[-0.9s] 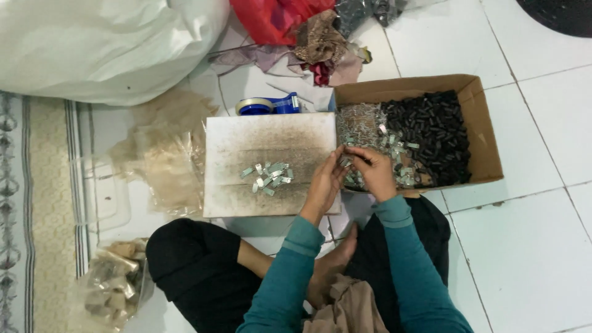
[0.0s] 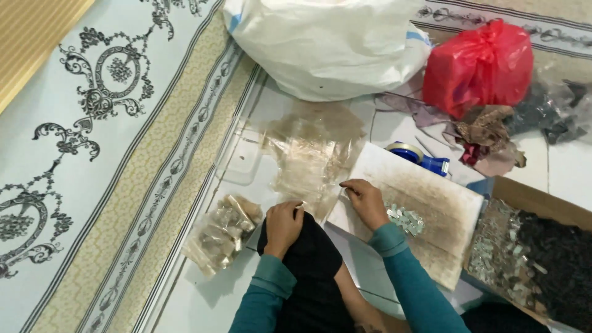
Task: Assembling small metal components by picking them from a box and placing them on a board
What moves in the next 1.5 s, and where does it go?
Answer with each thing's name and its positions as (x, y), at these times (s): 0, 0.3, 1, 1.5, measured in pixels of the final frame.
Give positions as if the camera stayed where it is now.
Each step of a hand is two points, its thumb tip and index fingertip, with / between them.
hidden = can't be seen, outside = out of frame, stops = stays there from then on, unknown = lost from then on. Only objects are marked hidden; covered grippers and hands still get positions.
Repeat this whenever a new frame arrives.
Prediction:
clear empty plastic bag: (310, 165) (302, 168) (296, 153) (327, 143)
right hand: (349, 191)/(342, 185) (324, 157)/(325, 149) (315, 131)/(315, 129) (376, 113)/(373, 107)

